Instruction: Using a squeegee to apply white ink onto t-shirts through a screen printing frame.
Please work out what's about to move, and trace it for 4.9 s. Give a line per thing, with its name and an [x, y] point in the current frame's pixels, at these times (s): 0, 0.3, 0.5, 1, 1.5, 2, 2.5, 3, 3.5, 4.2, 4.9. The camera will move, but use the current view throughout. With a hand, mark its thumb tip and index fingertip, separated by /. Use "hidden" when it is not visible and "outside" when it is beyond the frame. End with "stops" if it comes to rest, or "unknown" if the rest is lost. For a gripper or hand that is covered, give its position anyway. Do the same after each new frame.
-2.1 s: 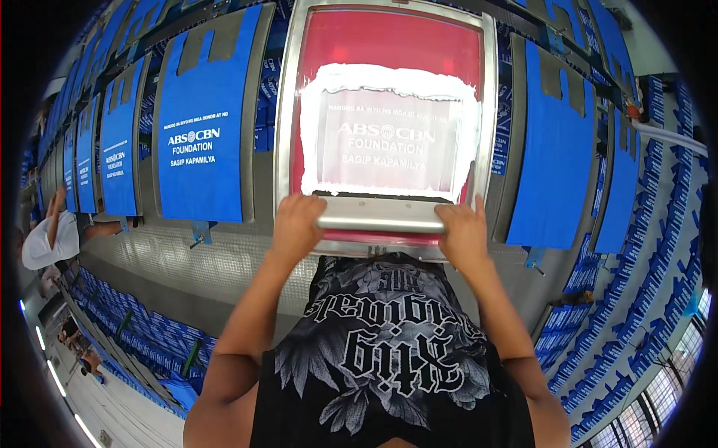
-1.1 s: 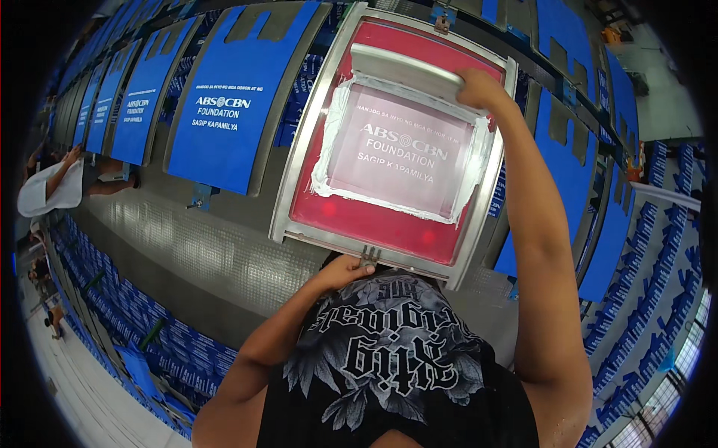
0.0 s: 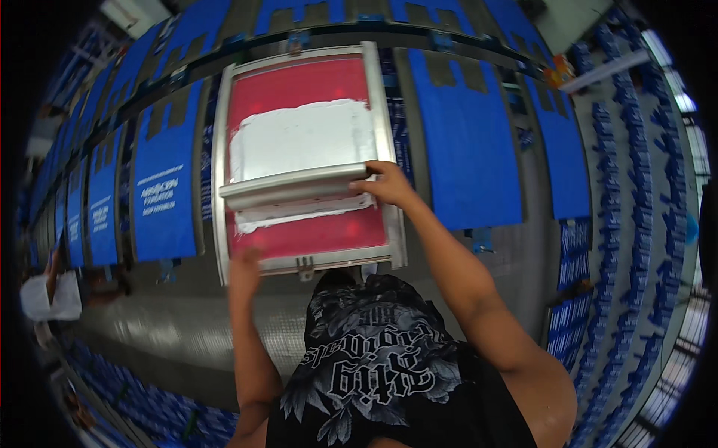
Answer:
metal squeegee: [296, 190] [306, 176] [388, 173] [477, 168] [467, 164] [484, 202] [469, 171] [465, 118] [467, 119] [476, 170] [451, 88]
metal printing frame with red screen: [303, 159] [314, 159] [383, 155] [462, 152] [459, 157] [458, 150] stops
left hand: [259, 245]/[258, 251] [213, 224]/[217, 223] [280, 220]/[274, 217] [395, 198]/[383, 193] [391, 192]/[375, 188] [442, 208]/[442, 191] [426, 190]/[430, 169] [428, 132]/[422, 120] [432, 133]/[422, 121] [433, 177]/[432, 163] [447, 135]/[432, 129]
right hand: [360, 187]/[365, 172] [366, 175]/[371, 165] [458, 175]/[457, 163] [524, 171]/[521, 160] [517, 171]/[513, 161] [527, 204]/[517, 191] [515, 176]/[506, 164] [511, 135]/[500, 127] [509, 134]/[498, 124] [523, 175]/[511, 163] [509, 103]/[494, 93]

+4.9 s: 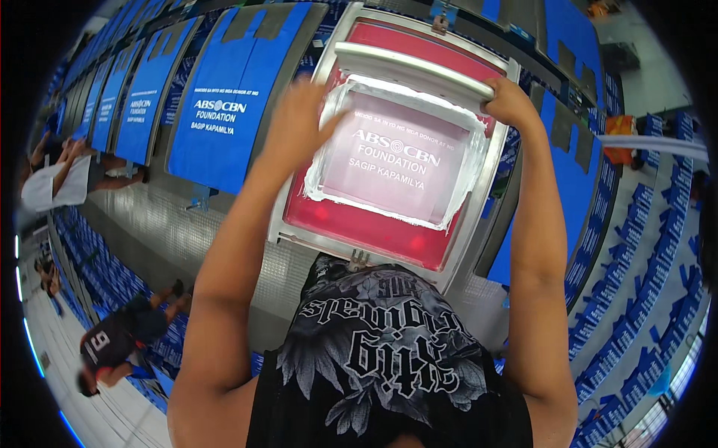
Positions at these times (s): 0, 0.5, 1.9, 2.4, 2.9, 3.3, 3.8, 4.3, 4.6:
metal squeegee: [413, 68] [405, 71] [432, 192] [540, 233] [533, 217] [526, 236] [552, 196] [540, 229] [533, 253]
metal printing frame with red screen: [397, 141] [399, 144] [434, 163] [536, 211] [529, 211] [536, 220] [546, 214] stops
left hand: [346, 121]/[331, 109] [364, 277]/[359, 289] [303, 188]/[303, 181] [457, 229]/[450, 216] [459, 214]/[446, 205] [486, 236]/[481, 214] [515, 190]/[524, 176] [503, 223]/[513, 209] [488, 245]/[499, 229]
right hand: [490, 110]/[477, 91] [463, 97]/[451, 77] [488, 225]/[492, 210] [570, 257]/[571, 243] [568, 246]/[567, 232] [564, 262]/[568, 245] [578, 225]/[576, 211] [567, 250]/[566, 235] [564, 271]/[562, 256]

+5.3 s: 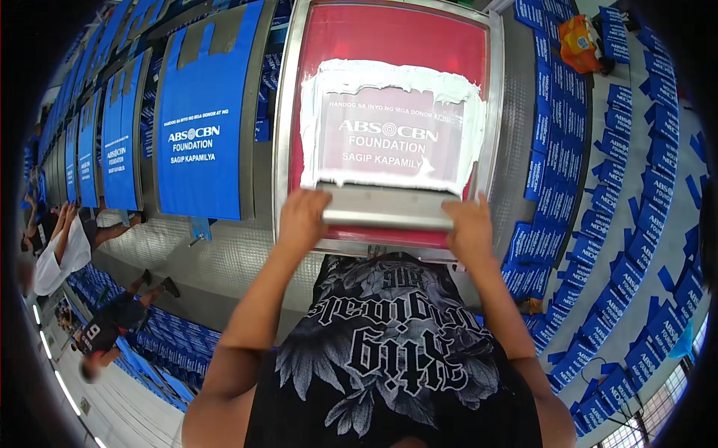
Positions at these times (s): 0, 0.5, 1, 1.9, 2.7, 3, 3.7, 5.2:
metal squeegee: [387, 209] [385, 47] [380, 48] [382, 186] [509, 212] [569, 185] [581, 14] hidden
metal printing frame with red screen: [390, 121] [390, 121] [386, 122] [386, 130] [510, 162] [572, 159] outside outside
left hand: [317, 204]/[327, 187] [318, 62]/[297, 34] [379, 266]/[376, 278] [366, 243]/[351, 249] [408, 199]/[400, 188] [528, 156]/[513, 141] outside outside
right hand: [458, 216]/[448, 197] [472, 73]/[457, 53] [446, 60]/[429, 41] [461, 203]/[463, 182] [553, 242]/[565, 216] [602, 218]/[608, 198] [622, 45]/[618, 33] unknown

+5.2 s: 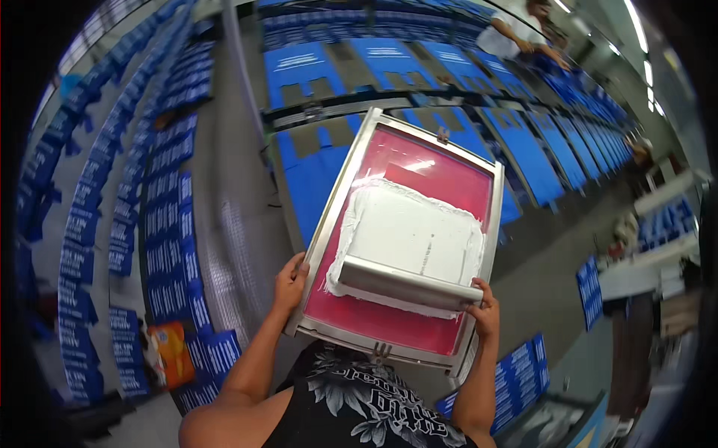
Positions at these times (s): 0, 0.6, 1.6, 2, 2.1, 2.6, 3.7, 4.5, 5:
metal squeegee: [409, 286] [367, 241] [360, 239] [373, 259] [372, 261] [351, 214] [354, 221] [384, 276] [381, 273]
metal printing frame with red screen: [406, 242] [350, 217] [346, 217] stops
left hand: [303, 269]/[300, 259] [284, 290]/[276, 289] [282, 277]/[274, 276] [312, 275]/[293, 259] [328, 284]/[321, 265] [303, 218]/[305, 205] [309, 239]/[314, 221] [374, 374]/[365, 368] outside/[329, 447]
right hand: [459, 313]/[461, 300] [419, 224]/[415, 216] [413, 218]/[408, 210] [426, 235]/[415, 222] [422, 241]/[410, 232] [408, 216]/[398, 206] [398, 221]/[385, 205] [381, 283]/[378, 280] [395, 289]/[388, 294]

